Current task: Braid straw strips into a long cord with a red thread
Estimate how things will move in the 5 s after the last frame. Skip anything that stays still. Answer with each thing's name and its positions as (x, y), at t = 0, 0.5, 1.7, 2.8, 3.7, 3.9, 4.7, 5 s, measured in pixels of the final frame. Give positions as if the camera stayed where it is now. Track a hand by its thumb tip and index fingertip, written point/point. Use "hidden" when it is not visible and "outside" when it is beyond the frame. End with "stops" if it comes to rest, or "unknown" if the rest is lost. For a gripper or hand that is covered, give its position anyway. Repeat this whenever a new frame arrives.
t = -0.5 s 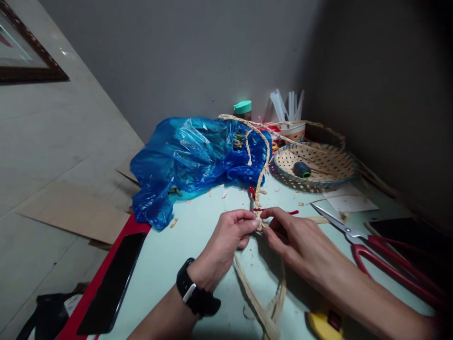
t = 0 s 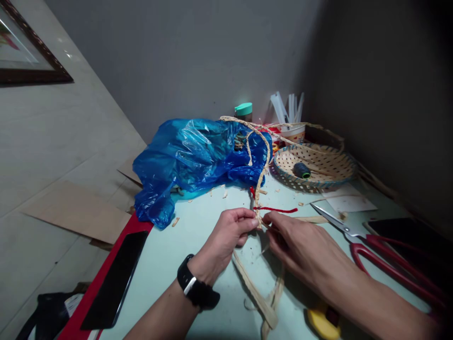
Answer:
left hand: (263, 222)/(262, 221) (263, 222)/(261, 222) (266, 224)/(264, 223) (254, 228)/(257, 231) (269, 251)/(276, 244) (251, 224)/(258, 228) (266, 234)/(260, 227) (266, 232)/(263, 230)
right hand: (272, 233)/(269, 235) (270, 231)/(269, 239) (266, 236)/(263, 241) (261, 225)/(262, 243) (263, 226)/(274, 246) (266, 226)/(268, 247) (262, 233)/(265, 249) (264, 236)/(268, 249)

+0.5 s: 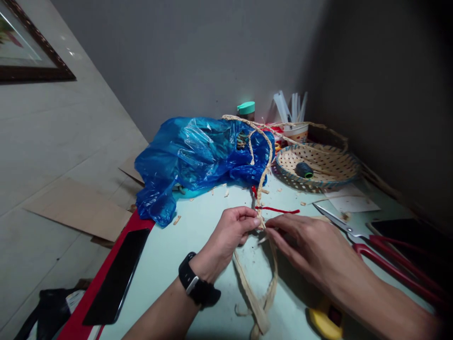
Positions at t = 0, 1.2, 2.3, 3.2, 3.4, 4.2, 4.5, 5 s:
left hand: (265, 221)/(263, 221) (268, 223)/(267, 222) (256, 227)/(259, 230) (271, 251)/(278, 244) (254, 223)/(261, 227) (269, 233)/(262, 226) (268, 232)/(265, 229) (265, 232)/(263, 236)
right hand: (272, 231)/(271, 238) (269, 236)/(265, 241) (263, 224)/(264, 242) (266, 225)/(276, 246) (268, 225)/(271, 246) (265, 233)/(267, 248) (266, 235)/(270, 249) (277, 233)/(280, 246)

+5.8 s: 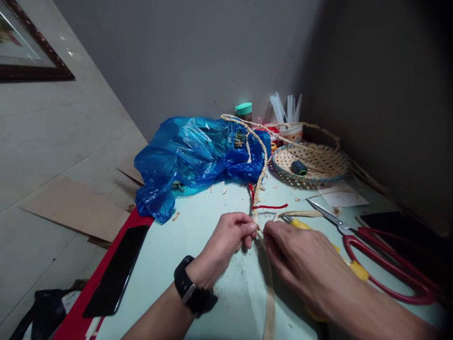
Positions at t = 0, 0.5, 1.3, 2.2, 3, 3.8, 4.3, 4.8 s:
left hand: (259, 228)/(260, 232) (260, 226)/(257, 229) (258, 224)/(260, 227) (255, 232)/(258, 238) (254, 230)/(255, 229) (252, 231)/(250, 228) (245, 230)/(251, 236) (262, 264)/(267, 245)
right hand: (273, 244)/(270, 248) (269, 224)/(267, 229) (264, 222)/(261, 230) (264, 237)/(265, 247) (251, 226)/(256, 243) (255, 230)/(258, 246) (254, 228)/(264, 242) (256, 227)/(258, 239)

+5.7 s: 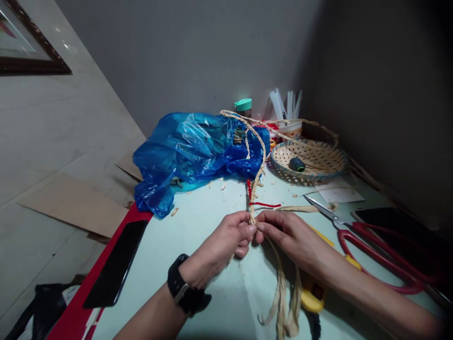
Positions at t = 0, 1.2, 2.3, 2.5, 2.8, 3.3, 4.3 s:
left hand: (264, 227)/(261, 228) (254, 226)/(256, 223) (265, 264)/(268, 245) (271, 264)/(270, 244) (255, 221)/(255, 238) (259, 225)/(257, 228) (253, 230)/(253, 229)
right hand: (259, 223)/(260, 239) (259, 228)/(257, 231) (252, 225)/(255, 239) (251, 226)/(254, 239) (252, 226)/(254, 238) (256, 226)/(255, 242) (253, 266)/(263, 281)

